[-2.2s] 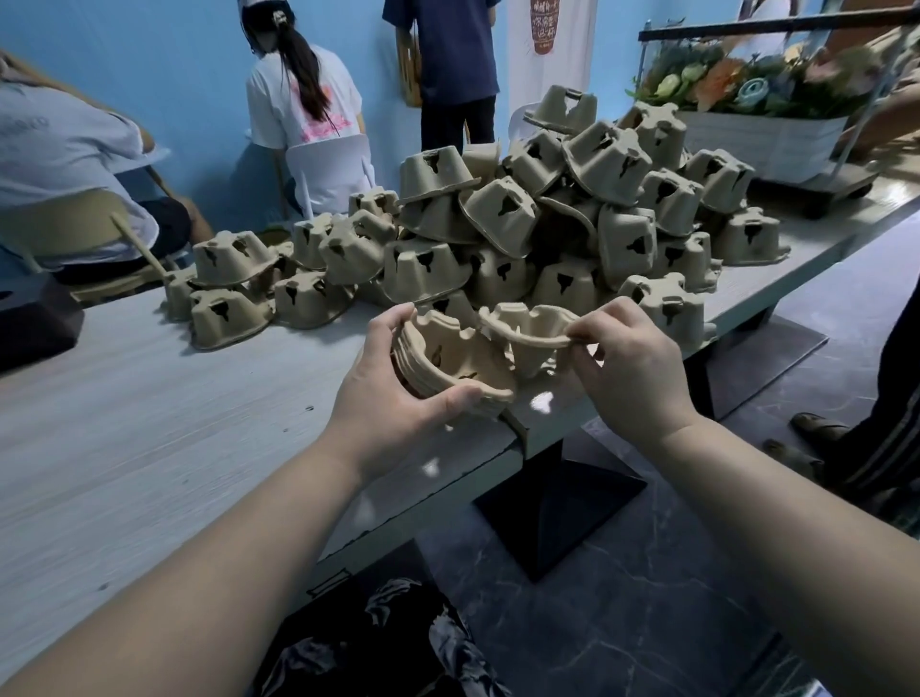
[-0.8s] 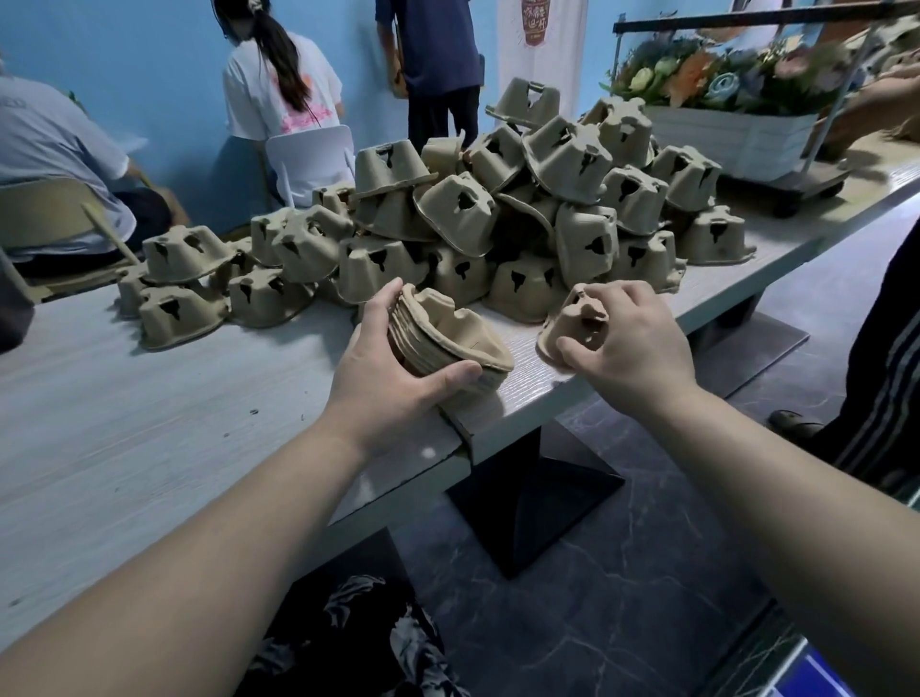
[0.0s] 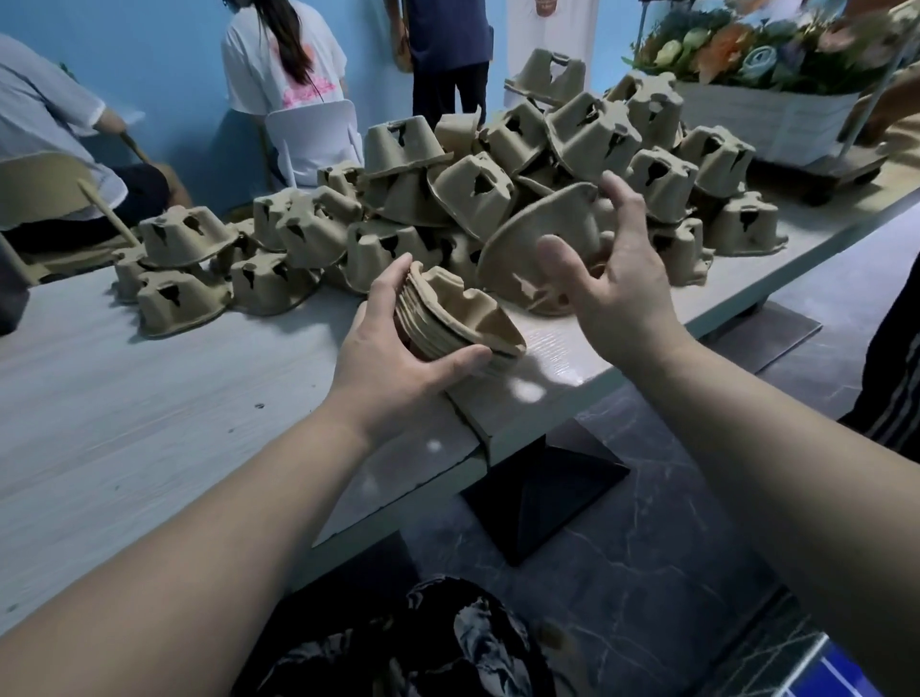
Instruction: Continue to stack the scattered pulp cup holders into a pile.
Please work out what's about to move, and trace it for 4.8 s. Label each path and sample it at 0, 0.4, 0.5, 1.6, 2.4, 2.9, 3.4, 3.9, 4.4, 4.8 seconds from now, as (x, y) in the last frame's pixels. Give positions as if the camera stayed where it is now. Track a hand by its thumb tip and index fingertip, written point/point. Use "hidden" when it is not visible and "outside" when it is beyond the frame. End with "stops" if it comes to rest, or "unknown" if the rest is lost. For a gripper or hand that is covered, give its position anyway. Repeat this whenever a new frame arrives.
nested stack of pulp cup holders: (453, 319) (427, 289) (421, 272) (500, 306) (564, 263) (575, 211) (598, 213) (623, 196) (618, 191) (609, 201)
pulp cup holder: (543, 251) (466, 231) (461, 221) (520, 273) hidden hidden hidden hidden hidden hidden
pulp cup holder: (597, 141) (597, 141) (597, 141) (597, 141) (597, 141) (586, 137) (605, 123) (646, 124) (625, 141) (614, 135)
left hand: (489, 354)/(415, 252) (467, 310)/(398, 227) (461, 286)/(388, 214) (553, 321)/(432, 243) (610, 291)/(504, 207) (621, 228)/(515, 150) (646, 228)/(539, 155) (657, 216)/(576, 135) (662, 206)/(564, 132) (660, 200)/(546, 135)
right hand: (543, 235)/(597, 180) (497, 196)/(494, 186) (496, 182)/(494, 180) (568, 301)/(517, 303) (618, 159)/(636, 81) (609, 139)/(574, 96) (626, 145)/(628, 110) (668, 129)/(670, 53) (674, 100)/(669, 92) (670, 118)/(668, 124)

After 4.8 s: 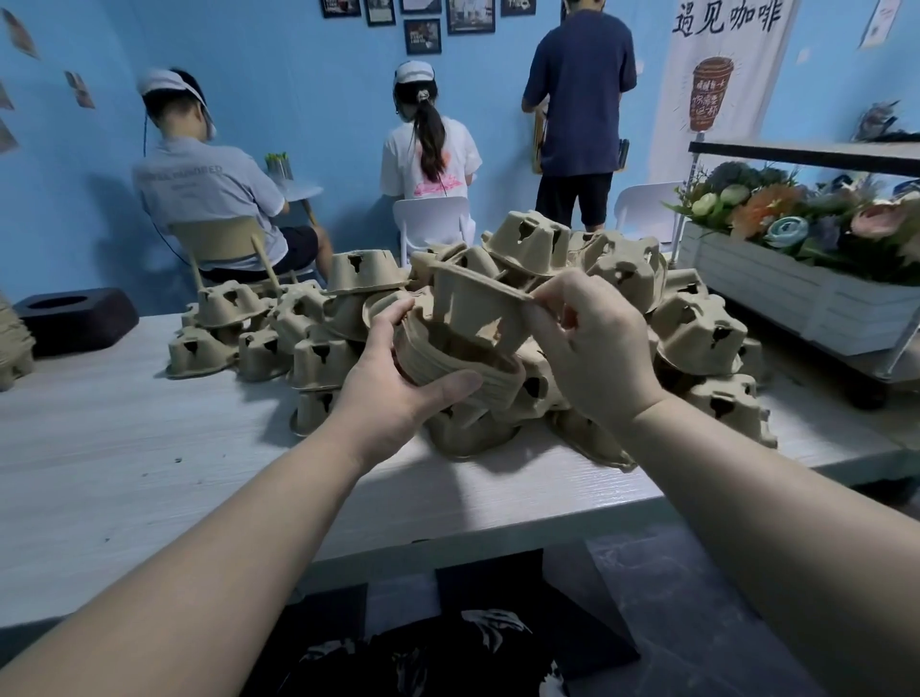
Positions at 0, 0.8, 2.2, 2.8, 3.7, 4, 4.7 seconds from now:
nested stack of pulp cup holders: (453, 369) (450, 331) (450, 323) (450, 339) (453, 339) (473, 330) (504, 294)
pulp cup holder: (529, 241) (529, 241) (513, 225) (535, 271) (470, 289) (479, 299) hidden
pulp cup holder: (625, 269) (625, 269) (625, 269) (625, 269) (625, 269) (625, 269) (604, 267)
left hand: (480, 384)/(421, 295) (467, 349)/(415, 260) (463, 348)/(418, 256) (464, 369)/(415, 273) (475, 358)/(418, 264) (502, 349)/(431, 263) (525, 314)/(456, 241)
right hand: (532, 302)/(537, 305) (528, 270)/(549, 225) (543, 246)/(548, 246) (578, 292)/(560, 272) (534, 300)/(521, 291) (544, 318)/(535, 301) (624, 274)/(624, 217)

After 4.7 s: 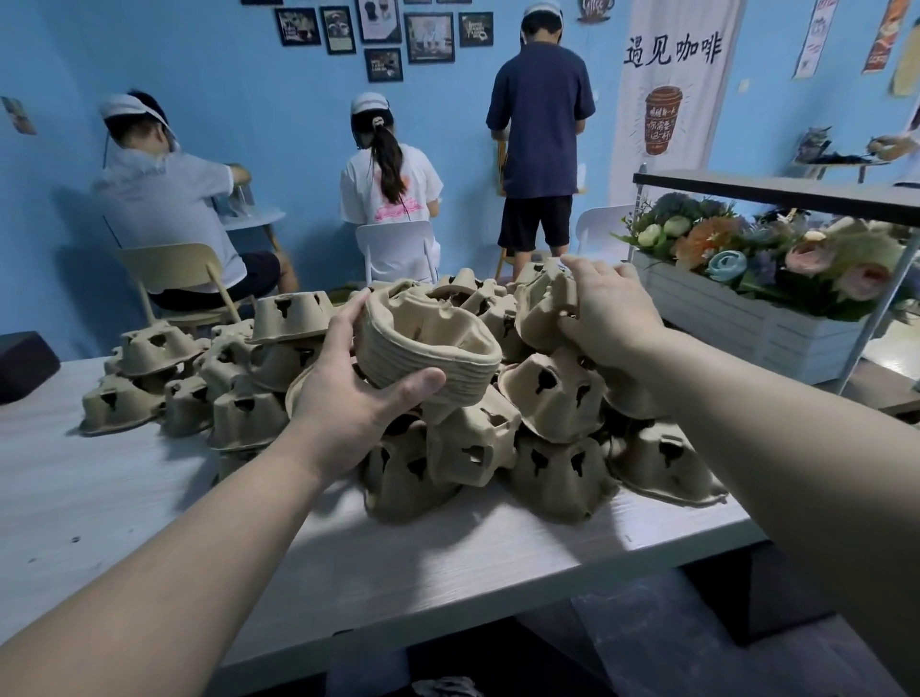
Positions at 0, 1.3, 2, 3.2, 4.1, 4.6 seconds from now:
nested stack of pulp cup holders: (427, 349) (286, 504) (277, 542) (267, 554) (296, 542) (293, 545)
pulp cup holder: (548, 305) (337, 441) (322, 477) (237, 546) hidden hidden
pulp cup holder: (471, 435) (471, 435) (471, 435) (471, 435) (475, 490) (469, 499)
left hand: (442, 376)/(379, 289) (305, 562)/(251, 417) (292, 586)/(234, 471) (285, 600)/(224, 469) (291, 604)/(256, 465) (286, 605)/(255, 464)
right hand: (568, 313)/(565, 254) (376, 429)/(409, 353) (382, 508)/(403, 459) (343, 533)/(336, 503) (464, 486)/(490, 443) (459, 535)/(484, 476)

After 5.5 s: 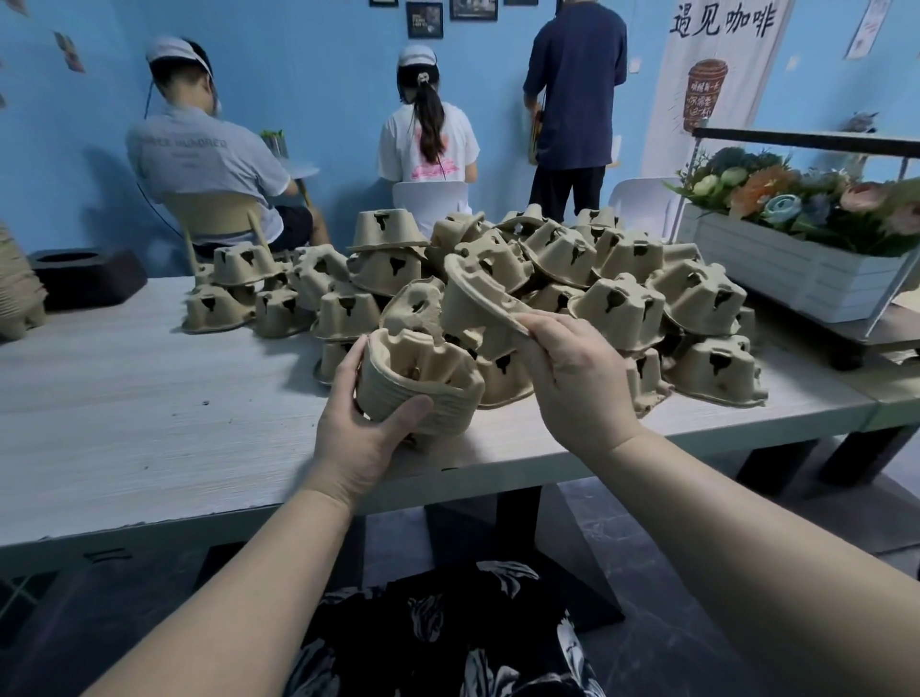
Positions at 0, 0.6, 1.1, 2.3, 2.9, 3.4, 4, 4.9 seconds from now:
nested stack of pulp cup holders: (418, 382) (420, 393) (419, 381) (384, 366) (384, 369) (384, 367) (383, 367) (374, 372)
pulp cup holder: (482, 306) (422, 357) hidden hidden hidden hidden hidden hidden
pulp cup holder: (496, 257) (496, 257) (496, 257) (473, 252) (426, 283) (450, 302) (447, 260) (368, 333)
left hand: (430, 404)/(374, 331) (438, 409)/(377, 336) (440, 410)/(377, 335) (408, 391)/(346, 326) (401, 388)/(338, 330) (403, 382)/(339, 330) (400, 391)/(338, 329) (395, 381)/(323, 313)
right hand: (521, 329)/(510, 315) (475, 367)/(458, 356) (504, 353)/(504, 336) (500, 249)/(506, 245) (463, 310)/(467, 290) (443, 303)/(457, 248) (490, 282)/(492, 280) (427, 358)/(410, 344)

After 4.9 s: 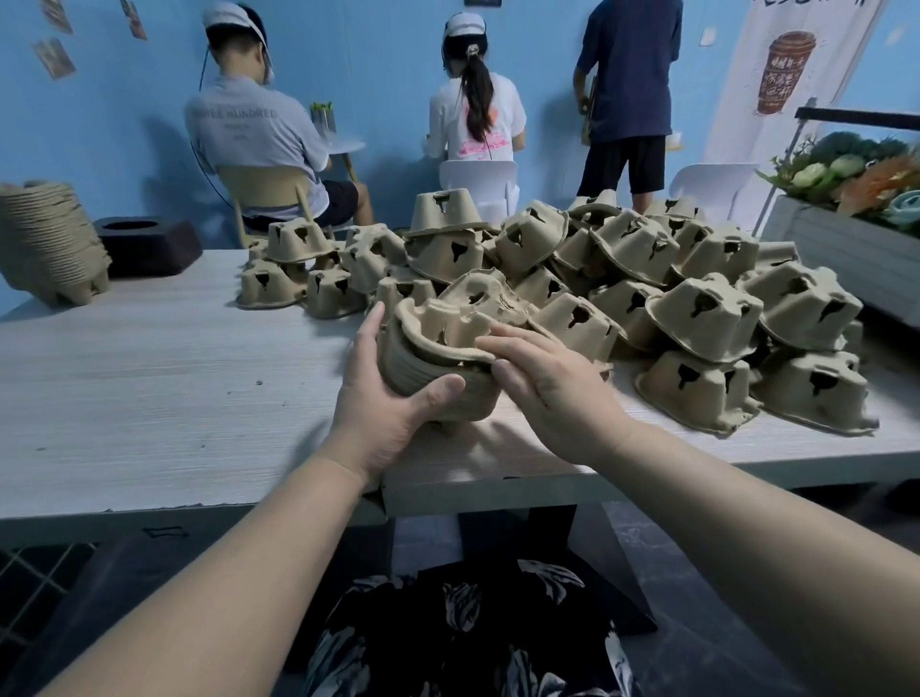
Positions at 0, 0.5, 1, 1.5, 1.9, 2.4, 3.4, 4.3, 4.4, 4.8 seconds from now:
nested stack of pulp cup holders: (438, 369) (411, 367) (384, 346) (391, 344) (411, 352) (415, 355) (411, 354) (390, 351) (393, 351) (407, 348)
pulp cup holder: (446, 332) (413, 332) hidden hidden hidden hidden hidden hidden hidden hidden
pulp cup holder: (447, 211) (447, 211) (436, 216) (460, 192) (476, 203) (491, 248) (413, 328) hidden hidden hidden
pulp cup holder: (483, 297) (483, 297) (483, 297) (483, 297) (483, 297) (483, 297) (483, 297) (466, 308) (470, 300) (498, 260)
left hand: (466, 383)/(385, 301) (436, 386)/(370, 299) (398, 370)/(341, 292) (405, 372)/(349, 291) (425, 385)/(368, 295) (431, 385)/(371, 299) (440, 381)/(375, 299) (417, 377)/(350, 302) (416, 378)/(355, 300) (421, 376)/(362, 287)
right hand: (499, 359)/(477, 340) (460, 350)/(462, 336) (463, 228)/(460, 207) (494, 221)/(491, 224) (520, 216)/(530, 205) (528, 259)/(517, 242) (459, 339)/(458, 322) (480, 323)/(480, 305) (487, 321)/(490, 305) (509, 281)/(522, 261)

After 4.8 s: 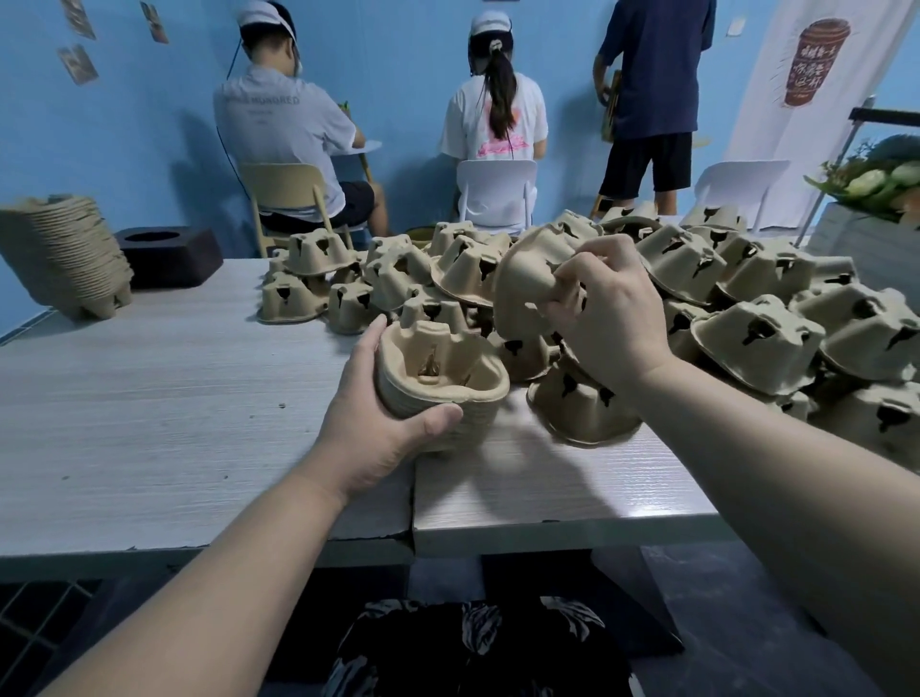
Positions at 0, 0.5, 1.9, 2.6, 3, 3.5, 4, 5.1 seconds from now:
nested stack of pulp cup holders: (440, 382) (459, 389) (453, 384) (512, 385) (517, 386) (520, 389) (520, 398) (503, 382)
pulp cup holder: (535, 283) (472, 314) (451, 353) hidden hidden hidden hidden hidden
pulp cup holder: (633, 355) (633, 355) (633, 355) (624, 362) (640, 331) (608, 284) (558, 334) hidden
left hand: (458, 417)/(391, 313) (486, 406)/(423, 309) (486, 401)/(410, 294) (545, 409)/(476, 307) (549, 411)/(476, 307) (553, 412)/(475, 304) (550, 410)/(473, 301) (528, 402)/(464, 307)
right hand: (546, 305)/(560, 284) (485, 330)/(497, 316) (507, 387)/(483, 367) (610, 409)/(636, 394) (641, 346)/(651, 347) (661, 279)/(668, 274) (608, 338)/(588, 315) (602, 367)/(600, 334)

